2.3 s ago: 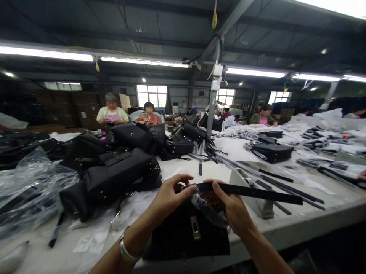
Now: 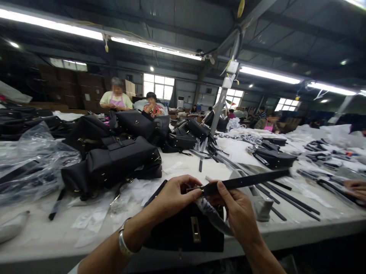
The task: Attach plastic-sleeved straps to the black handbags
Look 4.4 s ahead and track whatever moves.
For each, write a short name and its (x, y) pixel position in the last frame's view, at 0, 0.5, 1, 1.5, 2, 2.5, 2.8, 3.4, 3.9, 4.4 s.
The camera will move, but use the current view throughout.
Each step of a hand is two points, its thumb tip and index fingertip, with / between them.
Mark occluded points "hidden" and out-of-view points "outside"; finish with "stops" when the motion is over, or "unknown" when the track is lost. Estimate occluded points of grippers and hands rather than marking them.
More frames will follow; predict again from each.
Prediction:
black handbag with buckled strap: (186, 227) (185, 228) (183, 228) (183, 228) (182, 229) (181, 228) (181, 229) (180, 224) (178, 230) (179, 231)
left hand: (203, 192)/(203, 190) (204, 194)/(201, 190) (202, 194)/(204, 187) (201, 181)/(200, 188) (197, 181)/(200, 184) (196, 190)/(194, 184) (197, 191)/(196, 184) (189, 194)/(187, 182) (190, 196)/(189, 181) (193, 197)/(192, 184)
right hand: (219, 184)/(210, 181) (221, 184)/(214, 183) (202, 199)/(202, 185) (202, 205)/(198, 203) (206, 184)/(203, 189) (208, 189)/(205, 190) (203, 194)/(201, 191) (249, 167)/(250, 162) (225, 190)/(235, 203) (216, 188)/(226, 199)

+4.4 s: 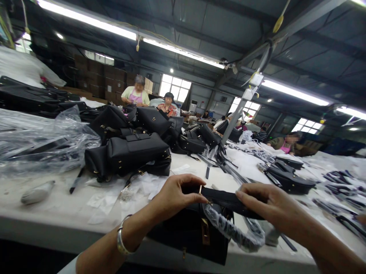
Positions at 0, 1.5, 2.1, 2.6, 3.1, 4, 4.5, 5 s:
black handbag with buckled strap: (192, 231) (190, 226) (189, 232) (189, 228) (189, 232) (183, 233) (184, 234) (188, 238)
left hand: (209, 201)/(208, 188) (148, 158)/(143, 154) (208, 203)/(209, 189) (191, 193)/(193, 183) (191, 195)/(190, 183) (194, 205)/(191, 192) (195, 204)/(191, 192) (187, 204)/(191, 197)
right hand: (234, 197)/(242, 211) (213, 190)/(212, 184) (284, 135)/(268, 147) (302, 140)/(282, 151) (297, 140)/(291, 161) (193, 194)/(195, 194) (199, 192)/(195, 186) (197, 205)/(191, 196)

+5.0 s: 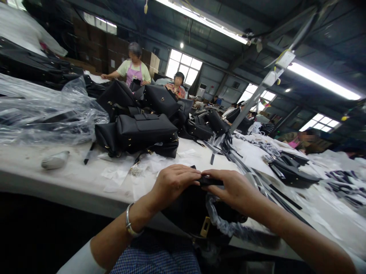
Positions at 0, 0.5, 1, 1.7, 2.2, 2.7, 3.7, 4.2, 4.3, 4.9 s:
black handbag with buckled strap: (197, 213) (202, 206) (212, 209) (227, 213) (238, 209) (242, 215) (242, 214) (253, 221) (252, 222) (239, 216)
left hand: (199, 184)/(203, 179) (129, 186)/(136, 179) (211, 167)/(213, 158) (238, 154)/(229, 165) (247, 175)/(236, 179) (251, 172)/(238, 183) (242, 168)/(246, 167) (236, 179)/(241, 180) (229, 181)/(237, 183) (218, 177)/(217, 173)
right hand: (208, 186)/(201, 178) (216, 172)/(209, 169) (219, 166)/(206, 156) (261, 136)/(247, 141) (253, 146)/(238, 152) (263, 154)/(248, 156) (229, 179)/(221, 169) (244, 179)/(234, 168) (249, 181)/(237, 167) (242, 208)/(240, 191)

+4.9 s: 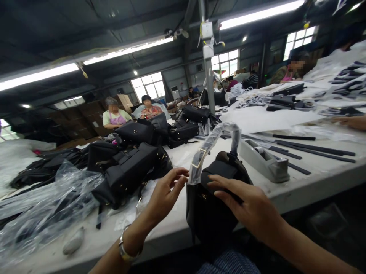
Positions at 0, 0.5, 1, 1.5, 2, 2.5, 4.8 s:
black handbag with buckled strap: (216, 202) (221, 196) (221, 199) (222, 201) (223, 200) (225, 197) (228, 178)
left hand: (185, 178)/(187, 172) (196, 210)/(193, 201) (192, 204)/(193, 201) (193, 209)/(195, 204) (194, 207)/(197, 204) (198, 211)/(197, 210) (182, 153)/(181, 152)
right hand: (216, 192)/(207, 178) (204, 202)/(200, 190) (200, 203)/(200, 195) (199, 202)/(205, 198) (201, 205)/(205, 202) (206, 209)/(207, 204) unknown

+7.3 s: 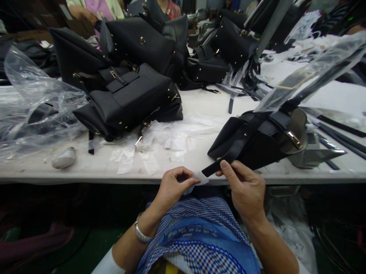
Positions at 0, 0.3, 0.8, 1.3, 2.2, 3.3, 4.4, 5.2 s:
black handbag with buckled strap: (257, 141) (256, 141) (256, 140) (256, 140) (255, 140) (252, 140) (251, 141) (249, 141)
small clear plastic sleeve: (196, 183) (194, 186) (194, 188) (195, 191) (201, 190) (206, 188) (226, 159) (229, 154)
left hand: (200, 180)/(195, 180) (202, 180)/(198, 180) (203, 180)/(200, 180) (204, 180)/(201, 180) (207, 179)/(206, 179) (213, 173)/(214, 175) (228, 150)/(228, 151) (224, 168)/(233, 159)
right hand: (221, 164)/(219, 173) (219, 166)/(219, 178) (222, 166)/(222, 176) (224, 166)/(225, 176) (234, 168)/(233, 173) (226, 166)/(223, 166) (234, 149)/(230, 153) (236, 151)/(229, 160)

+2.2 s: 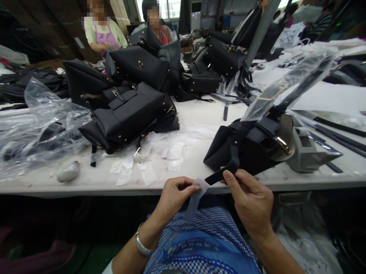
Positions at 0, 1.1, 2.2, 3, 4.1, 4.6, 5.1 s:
black handbag with buckled strap: (250, 146) (247, 146) (248, 147) (240, 150) (244, 156) (248, 157) (247, 157)
small clear plastic sleeve: (195, 199) (198, 197) (217, 167) (218, 162) (222, 166) stops
left hand: (201, 187)/(200, 188) (206, 181)/(207, 183) (218, 158)/(220, 158) (214, 176)/(222, 166) (228, 172)/(218, 167) stops
right hand: (223, 175)/(224, 181) (216, 174)/(215, 174) (223, 157)/(221, 161) (223, 159)/(220, 168) (334, 139)/(330, 142) (330, 137)/(325, 140) (352, 159)/(341, 162)

